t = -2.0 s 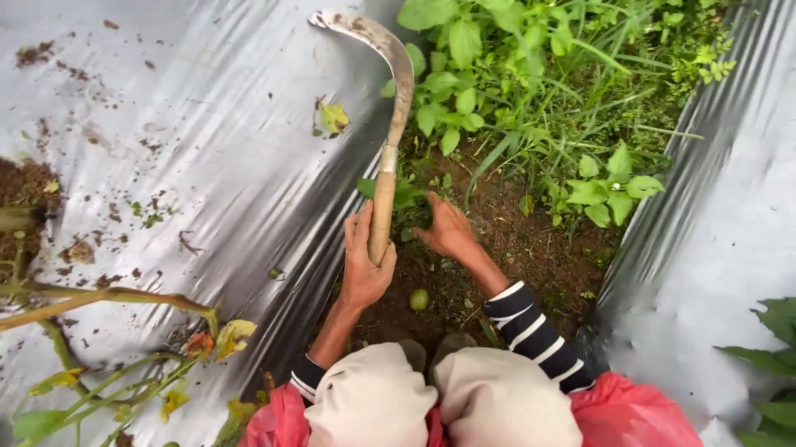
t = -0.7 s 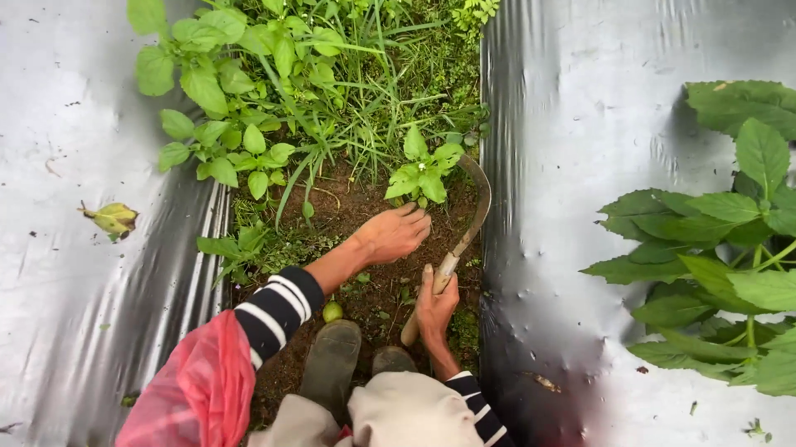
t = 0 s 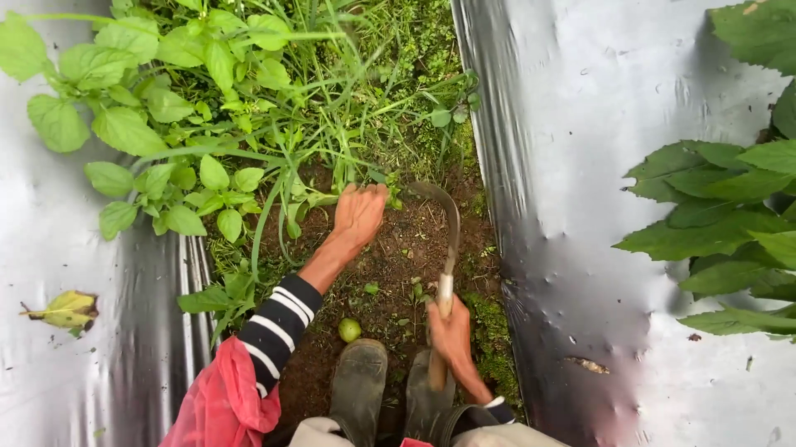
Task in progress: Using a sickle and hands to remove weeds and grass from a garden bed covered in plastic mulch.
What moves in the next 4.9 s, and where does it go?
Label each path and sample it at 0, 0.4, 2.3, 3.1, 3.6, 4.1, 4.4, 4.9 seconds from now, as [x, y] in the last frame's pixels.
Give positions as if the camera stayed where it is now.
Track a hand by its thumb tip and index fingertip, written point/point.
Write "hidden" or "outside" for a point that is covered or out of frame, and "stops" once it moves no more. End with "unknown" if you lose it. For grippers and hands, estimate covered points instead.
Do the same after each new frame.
sickle with wooden handle: [449, 264] [472, 266] [466, 241] [469, 250] [460, 252] [506, 220] [512, 217] [458, 197]
bunch of small weeds and grass: [333, 199] [334, 201] [354, 180] [344, 232] [371, 231] [371, 174] [372, 152] [341, 165]
left hand: [379, 205]/[377, 211] [370, 202]/[375, 206] [386, 164]/[384, 176] [379, 254]/[372, 227] [399, 223]/[404, 213] [431, 162]/[431, 156] [435, 143]/[421, 103] [382, 165]/[387, 153]
right hand: [423, 305]/[428, 314] [440, 299]/[440, 305] [446, 273]/[448, 280] [453, 291]/[455, 293] [452, 289]/[456, 287] [476, 258]/[481, 266] [475, 254]/[481, 265] [437, 241]/[447, 251]

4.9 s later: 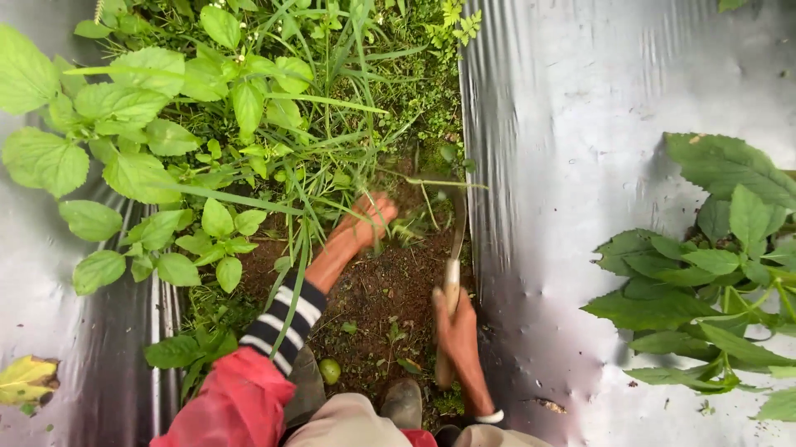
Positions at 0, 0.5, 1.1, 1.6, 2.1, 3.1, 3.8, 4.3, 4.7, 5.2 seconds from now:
sickle with wooden handle: [455, 252] [512, 245] [464, 242] [423, 244] [449, 230] [412, 241] [401, 272] [431, 277] [425, 281] [428, 261]
bunch of small weeds and grass: [363, 221] [399, 192] [326, 239] [318, 257] [315, 264] [315, 256] [334, 239] [326, 220] [312, 223] [334, 241]
left hand: [380, 210]/[386, 199] [431, 172]/[467, 147] [346, 245]/[342, 249] [333, 263]/[340, 256] [333, 267]/[332, 265] [334, 274]/[339, 273] [366, 246]/[400, 224] [358, 207]/[359, 204] [321, 216]/[323, 206] [354, 246]/[378, 212]
right hand: [435, 292]/[439, 300] [472, 284]/[476, 296] [444, 280]/[441, 289] [408, 280]/[404, 291] [414, 271]/[409, 277] [399, 285]/[398, 297] [398, 320]/[397, 326] [414, 321]/[412, 326] [415, 334]/[411, 337] [414, 309]/[411, 315]

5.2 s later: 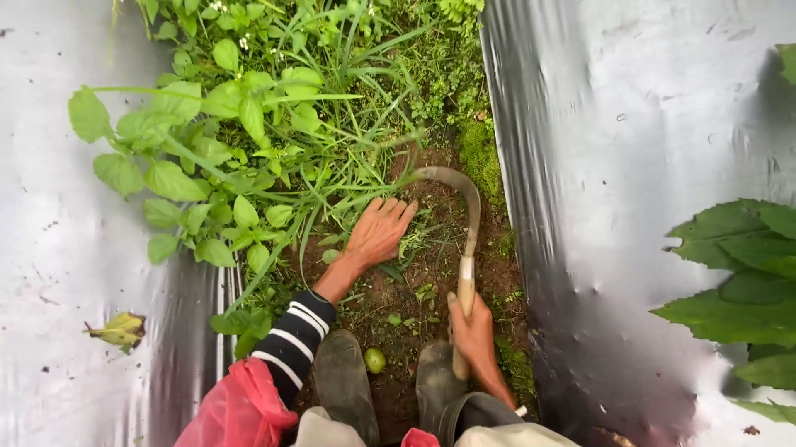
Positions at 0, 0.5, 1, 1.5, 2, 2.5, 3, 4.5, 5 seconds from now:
sickle with wooden handle: [469, 251] [494, 250] [498, 258] [496, 252] [446, 238] [437, 224] [432, 225] [433, 192] [404, 239]
bunch of small weeds and grass: [371, 233] [370, 232] [387, 212] [390, 223] [332, 247] [328, 260] [317, 264] [269, 287] [263, 296]
left hand: [392, 238]/[412, 203] [395, 238]/[413, 210] [420, 189]/[424, 179] [429, 216]/[440, 206] [357, 237]/[357, 241] [356, 245]/[355, 249] [333, 257]/[341, 260] [311, 279]/[308, 268] [325, 302]/[317, 284]
right hand: [452, 302]/[452, 308] [464, 304]/[464, 301] [472, 306]/[474, 309] [469, 303]/[474, 308] [441, 281]/[428, 285] [434, 256]/[421, 277] [432, 263]/[422, 291] [427, 239]/[412, 259] [415, 278]/[408, 303]

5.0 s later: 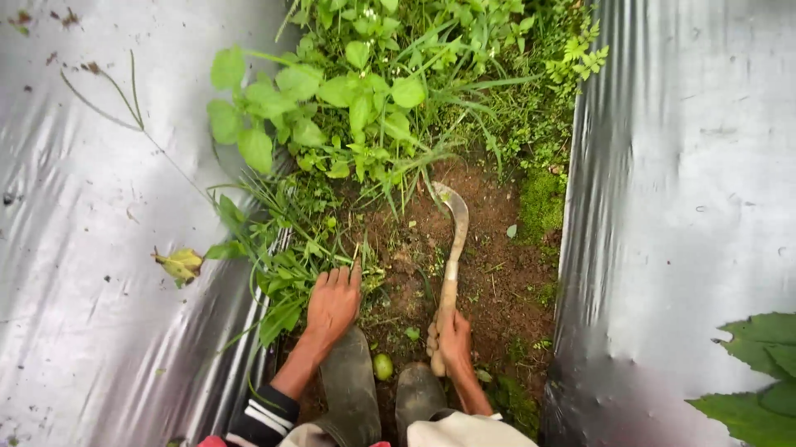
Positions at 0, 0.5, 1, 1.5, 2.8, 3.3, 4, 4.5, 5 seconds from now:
sickle with wooden handle: [454, 257] [468, 216] [448, 263] [471, 232] [451, 219] [406, 255] [409, 240] [385, 248] [406, 231]
bunch of small weeds and grass: [305, 267] [313, 275] [313, 273] [317, 268] [310, 275] [309, 267] [308, 255] [275, 184] [285, 247]
left hand: [359, 292]/[356, 272] [360, 288]/[361, 265] [355, 289]/[362, 263] [361, 301]/[363, 283] [372, 315]/[365, 280] [349, 295]/[356, 272] [367, 310]/[349, 266] [321, 214]/[315, 177] [312, 224]/[315, 222]
right hand: [454, 296]/[439, 319] [454, 260]/[437, 279] [444, 302]/[434, 321] [455, 270]/[438, 294] [436, 265]/[424, 287] [419, 286]/[420, 318] [416, 277]/[411, 308] [398, 279]/[393, 304] [402, 284]/[396, 304]

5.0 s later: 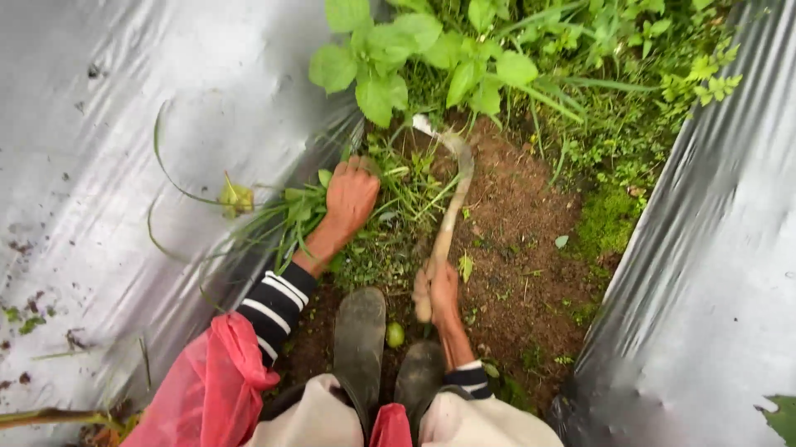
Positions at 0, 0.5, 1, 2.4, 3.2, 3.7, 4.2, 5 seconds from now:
sickle with wooden handle: [451, 215] [435, 254] [462, 228] [436, 268] [478, 259] [440, 280] [491, 261] [459, 264]
bunch of small weeds and grass: [330, 199] [344, 244] [349, 220] [355, 249] [352, 257] [350, 241] [356, 269] [353, 273]
left hand: [361, 184]/[364, 182] [373, 254]/[370, 257] [352, 208]/[355, 194] [340, 216]/[346, 224] [355, 283]/[357, 264] [380, 246]/[406, 206] [388, 269]/[399, 260] [386, 285]/[398, 251]
right hand: [434, 265]/[423, 283] [442, 287]/[436, 315] [445, 264]/[431, 290] [437, 308]/[429, 326] [464, 302]/[452, 327] [443, 331]/[441, 349] [471, 306]/[459, 317] [461, 301]/[452, 319]

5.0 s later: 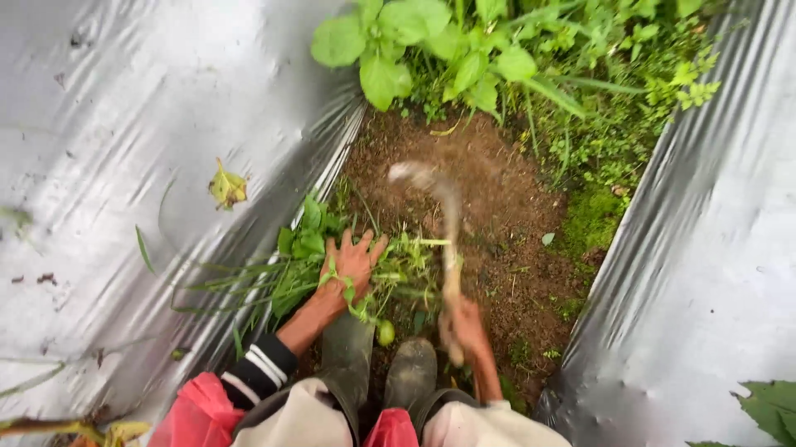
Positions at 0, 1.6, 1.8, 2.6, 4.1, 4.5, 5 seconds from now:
sickle with wooden handle: [450, 255] [461, 269] [445, 290] [598, 317] outside outside outside
bunch of small weeds and grass: [342, 263] [343, 261] [350, 251] [437, 228] hidden hidden hidden
large broad-leaved weed: [766, 416] [766, 416] [766, 416] [766, 416] [766, 416] outside outside
left hand: [376, 276]/[388, 241] [362, 252]/[381, 238] [370, 252]/[400, 230] [454, 239]/[463, 235] outside outside [774, 334]/outside
right hand: [453, 291]/[444, 310] [458, 311]/[448, 326] [442, 339]/[439, 354] [548, 337]/[548, 351] outside outside outside

